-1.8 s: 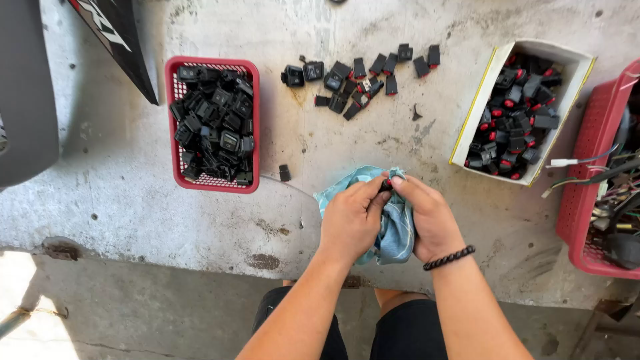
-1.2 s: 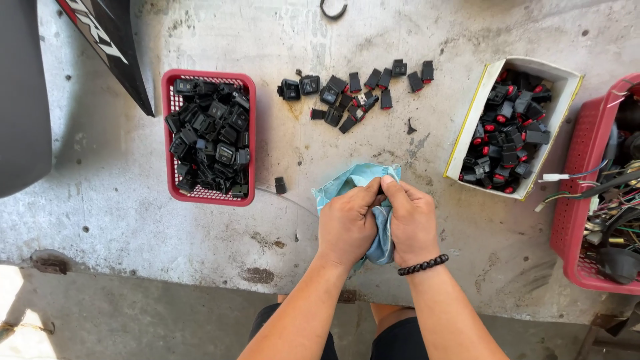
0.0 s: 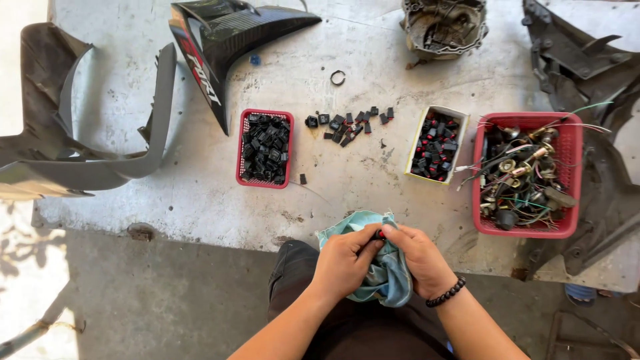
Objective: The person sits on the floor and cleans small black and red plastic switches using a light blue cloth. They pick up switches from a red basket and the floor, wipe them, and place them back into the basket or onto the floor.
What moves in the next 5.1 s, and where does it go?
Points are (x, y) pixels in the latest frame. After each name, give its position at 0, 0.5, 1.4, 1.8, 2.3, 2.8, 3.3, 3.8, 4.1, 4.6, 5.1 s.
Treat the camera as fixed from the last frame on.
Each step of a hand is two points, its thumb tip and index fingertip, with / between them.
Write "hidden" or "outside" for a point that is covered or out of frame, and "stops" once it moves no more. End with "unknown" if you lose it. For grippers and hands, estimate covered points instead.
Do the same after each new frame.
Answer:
light blue cloth: (385, 266) (391, 282) (394, 286) (391, 277) (399, 274) (401, 270) (403, 267) (400, 265) (396, 264) (399, 259) (393, 248)
black switch with red button: (380, 235) (378, 239) (391, 242) (394, 237) (394, 229) (395, 224) (393, 227) (397, 222) (395, 224) (384, 217) (388, 210)
left hand: (377, 244)/(385, 226) (389, 244)/(396, 237) (386, 264)/(385, 271) (385, 258)/(387, 264) (385, 245)/(389, 250) (385, 240)/(388, 243) (384, 231)/(387, 257) (388, 237)/(392, 249) (383, 234)/(386, 256) (371, 223)/(383, 242) (379, 217)/(378, 234)
right hand: (389, 229)/(374, 233) (403, 231)/(392, 228) (386, 244)/(384, 238) (386, 237)/(392, 244) (393, 233)/(393, 232) (396, 227)/(396, 232) (403, 218)/(399, 220) (397, 223)/(392, 225) (396, 226)/(389, 226) (421, 232)/(403, 208) (399, 210)/(388, 208)

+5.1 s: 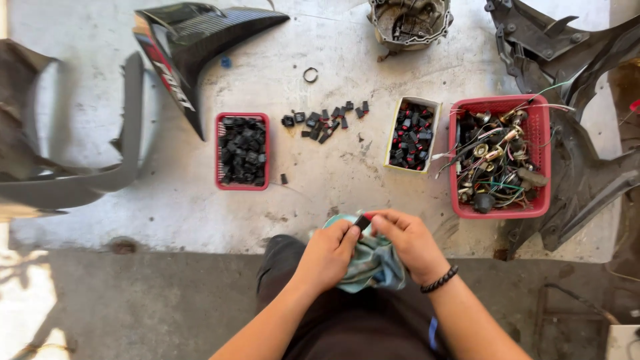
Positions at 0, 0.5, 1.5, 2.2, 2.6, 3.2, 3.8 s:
light blue cloth: (372, 260) (366, 212) (337, 187) (344, 188) stops
black switch with red button: (364, 221) (379, 195) hidden hidden hidden hidden hidden
black switch with red button: (323, 137) (323, 137) (324, 159) (338, 162) (339, 164) (340, 170) (343, 167)
left hand: (355, 230)/(356, 246) (361, 193)/(356, 206) (326, 165)/(321, 160) (338, 170)/(333, 165) (340, 174)/(335, 168) (342, 177)/(342, 176) (345, 173)/(344, 172)
right hand: (375, 220)/(365, 218) (386, 198)/(379, 194) (338, 164)/(339, 161) (346, 166)/(345, 165) (349, 165)/(351, 163) (342, 171)/(342, 167) (347, 166)/(349, 165)

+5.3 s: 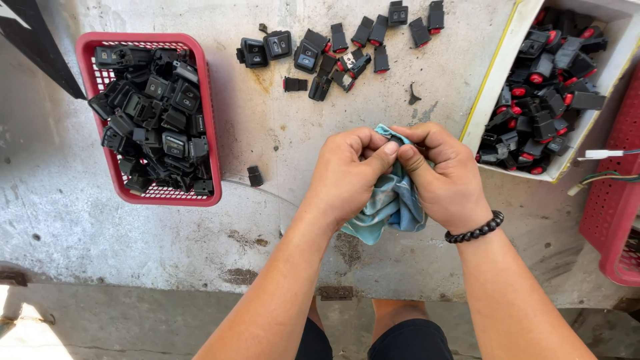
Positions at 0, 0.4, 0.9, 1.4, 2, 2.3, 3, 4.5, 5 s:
light blue cloth: (390, 200) (409, 190) (458, 196) (422, 167) (371, 127) (406, 141) (390, 150) (422, 141) (422, 136)
black switch with red button: (394, 143) (408, 131) (462, 137) (591, 19) stops
black switch with red button: (359, 66) (359, 66) (359, 66) (359, 66) (359, 55) (382, 80) (384, 95) (407, 111) (391, 115)
left hand: (393, 149)/(397, 153) (404, 147)/(403, 125) (456, 147)/(470, 115) (421, 123)/(414, 114) (354, 76)/(349, 68) (374, 100)/(370, 94) (372, 112)/(372, 104) (390, 124)/(397, 117) (399, 121)/(395, 105)
right hand: (394, 146)/(392, 138) (443, 122)/(424, 116) (491, 129)/(476, 126) (458, 107)/(434, 110) (377, 96)/(385, 91) (449, 102)/(429, 93) (409, 153)/(410, 132) (441, 130)/(431, 127) (436, 116)/(430, 127)

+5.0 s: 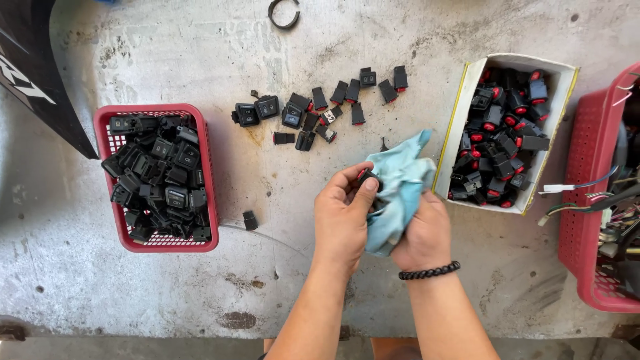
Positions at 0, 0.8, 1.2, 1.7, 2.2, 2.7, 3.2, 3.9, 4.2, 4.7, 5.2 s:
light blue cloth: (398, 192) (389, 199) (395, 204) (432, 198) (375, 182) (373, 168) (370, 195) (371, 207) (363, 198) (378, 209) (440, 202)
black switch with red button: (366, 180) (384, 174) (402, 179) hidden hidden hidden hidden hidden hidden hidden hidden
black switch with red button: (358, 114) (358, 114) (358, 114) (358, 114) (358, 114) (350, 112) (353, 163) (355, 179) (354, 177) (373, 170) (502, 113)
left hand: (376, 181)/(373, 165) (387, 185)/(370, 154) (387, 194)/(398, 176) (411, 217)/(419, 185) (354, 165)/(345, 143) (352, 129)/(356, 112) (358, 171)/(355, 157) (359, 185)/(360, 167) (353, 181)/(358, 163) (375, 180)/(373, 175) (440, 178)/(428, 180)
right hand: (409, 174)/(405, 183) (401, 173)/(396, 181) (403, 188)/(406, 178) (469, 182)/(460, 165) (394, 154)/(386, 145) (389, 138)/(389, 137) (379, 164)/(377, 169) (385, 173)/(381, 184) (369, 172)/(368, 181) (391, 174)/(389, 174) (471, 170)/(453, 154)

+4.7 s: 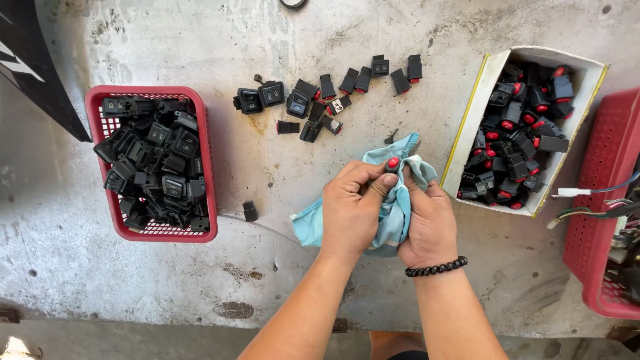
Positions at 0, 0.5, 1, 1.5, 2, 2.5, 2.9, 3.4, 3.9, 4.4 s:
light blue cloth: (392, 205) (460, 201) (378, 183) (354, 183) (384, 198) (420, 204) (417, 187) (418, 178) (422, 236) outside
black switch with red button: (392, 165) (538, 108) hidden hidden hidden hidden hidden hidden hidden hidden
black and grey switch with red button: (331, 124) (331, 124) (331, 124) (332, 124) (370, 161) (408, 170) (398, 128) (411, 158) (417, 185) outside
left hand: (394, 176)/(391, 170) (464, 177)/(450, 178) (364, 150)/(349, 135) (336, 148)/(332, 120) (377, 171)/(362, 137) (408, 174)/(413, 187) (380, 139)/(392, 150) (403, 163)/(410, 180) (387, 177)/(408, 207) outside
right hand: (408, 169)/(406, 168) (499, 169)/(478, 151) (388, 143)/(384, 138) (353, 140)/(355, 134) (391, 159)/(391, 165) (422, 166)/(419, 159) (453, 132)/(432, 140) (419, 148)/(407, 142) (428, 192)/(424, 149) outside/(490, 350)

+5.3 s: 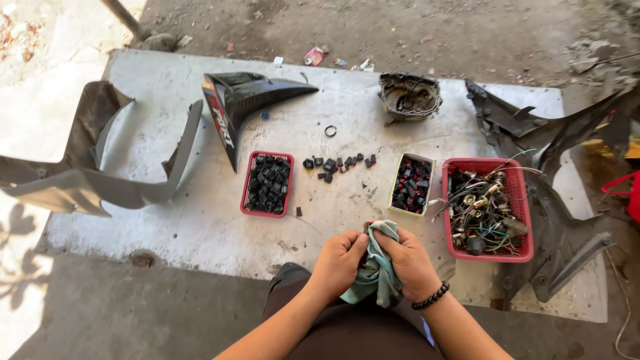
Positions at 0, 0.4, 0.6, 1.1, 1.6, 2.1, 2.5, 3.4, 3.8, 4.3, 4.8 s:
light blue cloth: (376, 268) (381, 269) (377, 272) (380, 269) (386, 265) (372, 256) (372, 233) (364, 204) (338, 197) (336, 199) (332, 198)
black and grey switch with red button: (368, 222) (368, 241) (366, 238) (370, 230) (373, 223) (366, 208) (367, 187) hidden hidden hidden hidden
left hand: (363, 239)/(369, 253) (360, 245)/(365, 262) (361, 246)/(366, 260) (368, 242)/(369, 258) (367, 233)/(375, 244) (360, 216)/(369, 222) (363, 194)/(370, 203) (358, 186)/(359, 194) (331, 177)/(323, 174) (332, 181)/(324, 178) (330, 179)/(314, 173)
right hand: (378, 236)/(367, 226) (393, 231)/(394, 229) (383, 236)/(374, 230) (381, 244)/(383, 236) (392, 226)/(383, 219) (384, 223)/(365, 215) (381, 210)/(371, 201) (377, 185)/(372, 187) (340, 175)/(343, 173) (338, 177)/(342, 175) (333, 175)/(343, 163)

